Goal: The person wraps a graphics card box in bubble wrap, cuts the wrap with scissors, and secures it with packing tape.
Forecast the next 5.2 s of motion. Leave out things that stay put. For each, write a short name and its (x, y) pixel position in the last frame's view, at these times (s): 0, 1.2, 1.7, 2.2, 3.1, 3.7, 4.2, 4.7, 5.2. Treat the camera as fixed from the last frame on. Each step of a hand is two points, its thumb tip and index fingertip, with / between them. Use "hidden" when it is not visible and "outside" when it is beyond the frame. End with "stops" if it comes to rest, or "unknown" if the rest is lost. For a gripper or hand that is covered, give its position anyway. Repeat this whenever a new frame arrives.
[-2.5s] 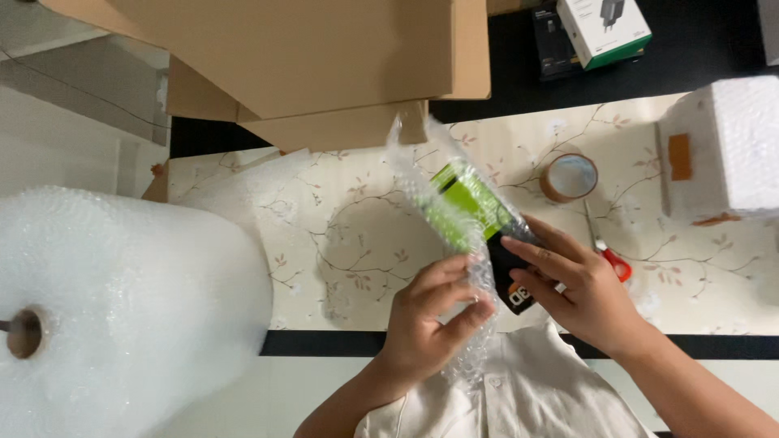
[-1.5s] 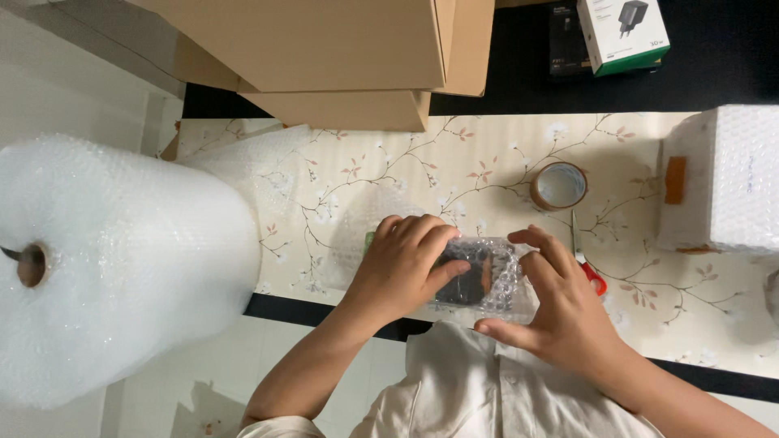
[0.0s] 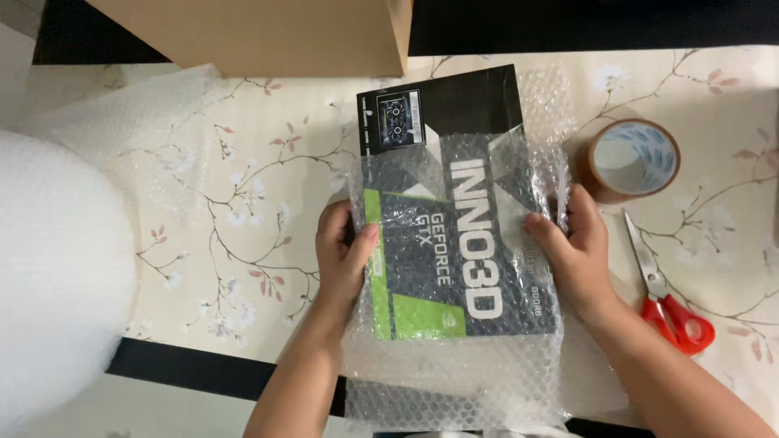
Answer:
black and green graphics card box: (455, 204) (467, 244) (458, 251) (465, 286) (404, 262) (404, 321) (423, 357) (417, 299) (425, 330)
bubble wrap sheet: (456, 268) (470, 309) (454, 305) (459, 321) (420, 276) (424, 338) (431, 349) (423, 329) (426, 348)
left hand: (381, 230)/(369, 211) (380, 227)/(378, 239) (389, 233)/(365, 202) (389, 231)/(367, 161) (345, 121)/(361, 118) (432, 224)/(432, 216) (554, 357)/(542, 279) (547, 326)/(537, 246) (543, 330)/(558, 199)
right hand: (529, 218)/(545, 209) (551, 205)/(552, 232) (542, 198)/(539, 198) (591, 181)/(590, 198) (546, 249)/(541, 213) (565, 283)/(572, 248) (578, 295)/(566, 269) (592, 275)/(558, 281) (566, 362)/(560, 291)

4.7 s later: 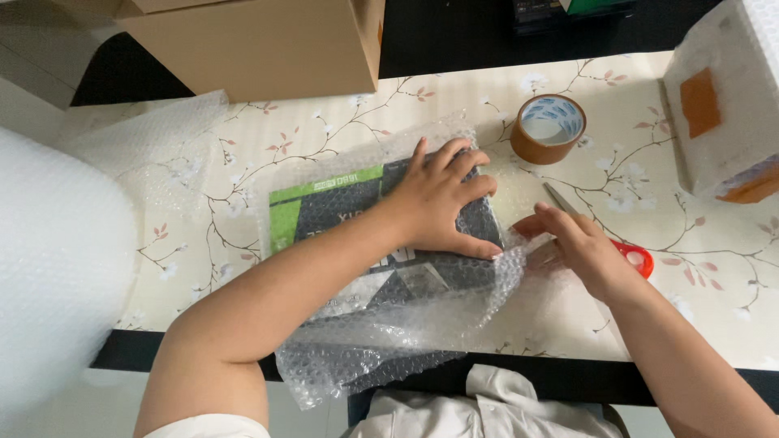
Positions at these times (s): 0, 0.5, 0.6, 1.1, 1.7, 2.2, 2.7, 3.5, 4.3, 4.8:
black and green graphics card box: (387, 237) (389, 237) (389, 237) (392, 232) (408, 228) (400, 272) (400, 295) (404, 285) (400, 287) (405, 293)
bubble wrap sheet: (392, 258) (392, 261) (392, 261) (403, 257) (414, 249) (412, 266) (408, 285) (408, 274) (403, 276) (407, 281)
left hand: (501, 256)/(486, 194) (485, 226)/(491, 141) (438, 193)/(427, 122) (250, 232)/(258, 217) (267, 210)/(284, 203) (337, 252)/(285, 186) (423, 355)/(439, 260) (520, 344)/(515, 291) (519, 309)/(555, 219) (519, 310)/(561, 224)
right hand: (533, 211)/(512, 233) (526, 297)/(514, 239) (532, 296)/(518, 232) (528, 206)/(515, 193) (527, 226)/(521, 188) (524, 238)/(519, 228) (575, 262)/(541, 208) (525, 244)/(538, 203) (563, 276)/(557, 237) (539, 274)/(531, 240)

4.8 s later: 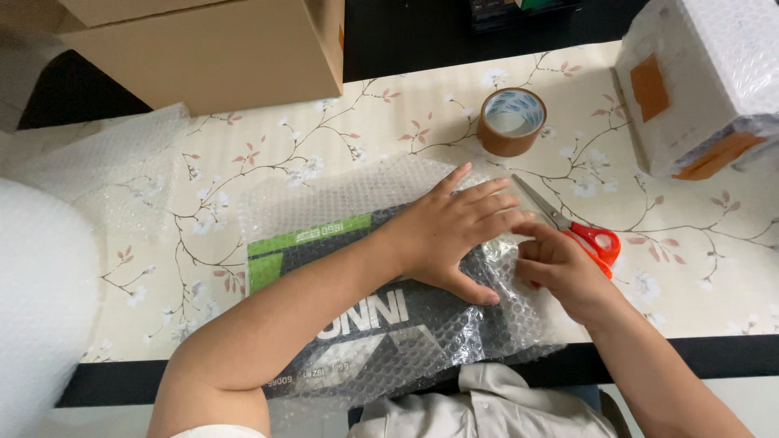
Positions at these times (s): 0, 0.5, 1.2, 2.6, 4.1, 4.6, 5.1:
black and green graphics card box: (380, 298) (379, 295) (379, 299) (388, 297) (395, 174) (362, 283) (361, 293)
bubble wrap sheet: (383, 286) (382, 282) (383, 288) (388, 286) (390, 167) (356, 268) (365, 282)
left hand: (496, 304)/(529, 216) (494, 305)/(504, 234) (494, 313)/(493, 244) (504, 237)/(535, 199) (379, 22)/(405, 22) (451, 178)/(440, 183) (457, 207)/(438, 211)
right hand: (514, 266)/(504, 233) (522, 235)/(496, 236) (507, 274)/(500, 246) (493, 285)/(491, 235) (509, 139)/(497, 58) (466, 235)/(459, 208) (514, 151)/(513, 129)

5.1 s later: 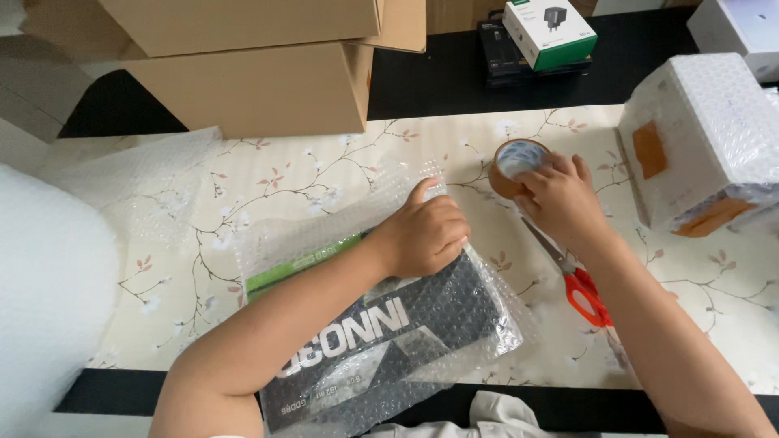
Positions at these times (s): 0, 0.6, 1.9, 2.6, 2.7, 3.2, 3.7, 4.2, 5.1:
brown packing tape roll: (519, 168) (515, 194) (506, 197) (519, 197) (517, 197) (518, 195) (514, 194) (509, 220) (509, 222)
left hand: (468, 244)/(448, 246) (526, 232)/(487, 161) (510, 236)/(503, 158) (521, 240)/(518, 172) (521, 239)/(519, 171) (525, 241)/(508, 162) (517, 238)/(499, 159) (508, 237)/(513, 166) (512, 226)/(499, 225)
right hand: (522, 196)/(521, 176) (538, 225)/(544, 215) (535, 227)/(519, 202) (533, 225)/(518, 203) (529, 227)/(516, 200) (529, 227)/(520, 199) (527, 231)/(512, 197) (513, 266)/(512, 176) (513, 239)/(504, 228)

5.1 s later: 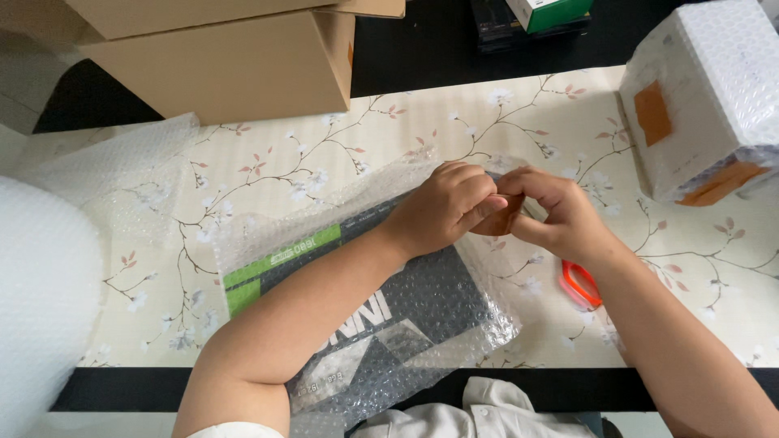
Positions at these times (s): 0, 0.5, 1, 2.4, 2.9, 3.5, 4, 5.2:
brown packing tape roll: (497, 201) (496, 199) (495, 199) (480, 169) (505, 178) (497, 194) (494, 190) (550, 216)
left hand: (501, 205)/(488, 204) (501, 208)/(488, 207) (503, 208)/(490, 206) (508, 207)/(493, 191) (490, 189)/(488, 187) (482, 185)/(486, 191) (501, 203)/(491, 201) (510, 217)/(497, 162)
right hand: (504, 219)/(494, 207) (506, 217)/(493, 212) (513, 216)/(498, 213) (509, 190)/(519, 191) (580, 156)/(574, 156) (537, 188)/(533, 150) (549, 176)/(549, 147) (578, 150)/(558, 101)

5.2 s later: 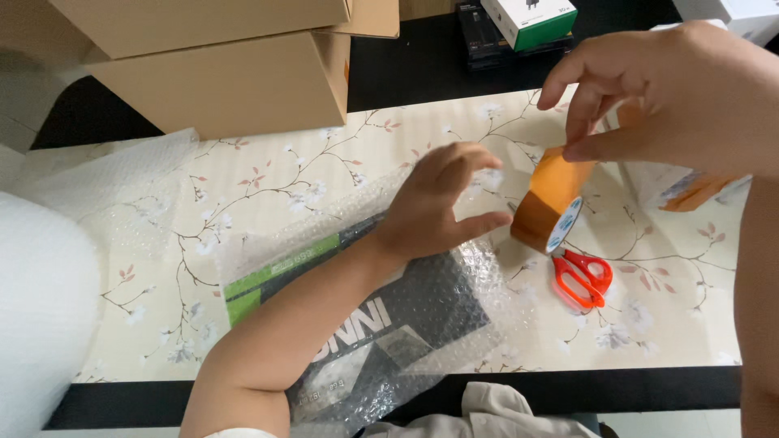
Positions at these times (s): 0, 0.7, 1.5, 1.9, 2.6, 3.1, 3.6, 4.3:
brown packing tape roll: (547, 219) (501, 257) (503, 245) (501, 250) (502, 255) (502, 258) stops
red-handled scissors: (566, 259) (566, 259) (561, 255) (573, 255) (631, 259) (590, 250) (571, 249) (581, 245)
left hand: (508, 221)/(495, 169) (508, 192)/(510, 191) (508, 182)/(508, 172) (508, 183)/(513, 176) (514, 192)/(521, 184) (517, 197)/(527, 187) (513, 193)/(522, 182) (496, 176)/(504, 165)
right hand: (570, 157)/(551, 112) (517, 203)/(499, 159) (576, 283)/(593, 283) (594, 284)/(606, 283) (660, 303)/(669, 259) (629, 280)/(622, 235) (604, 280)/(607, 237) (630, 263)/(619, 233)

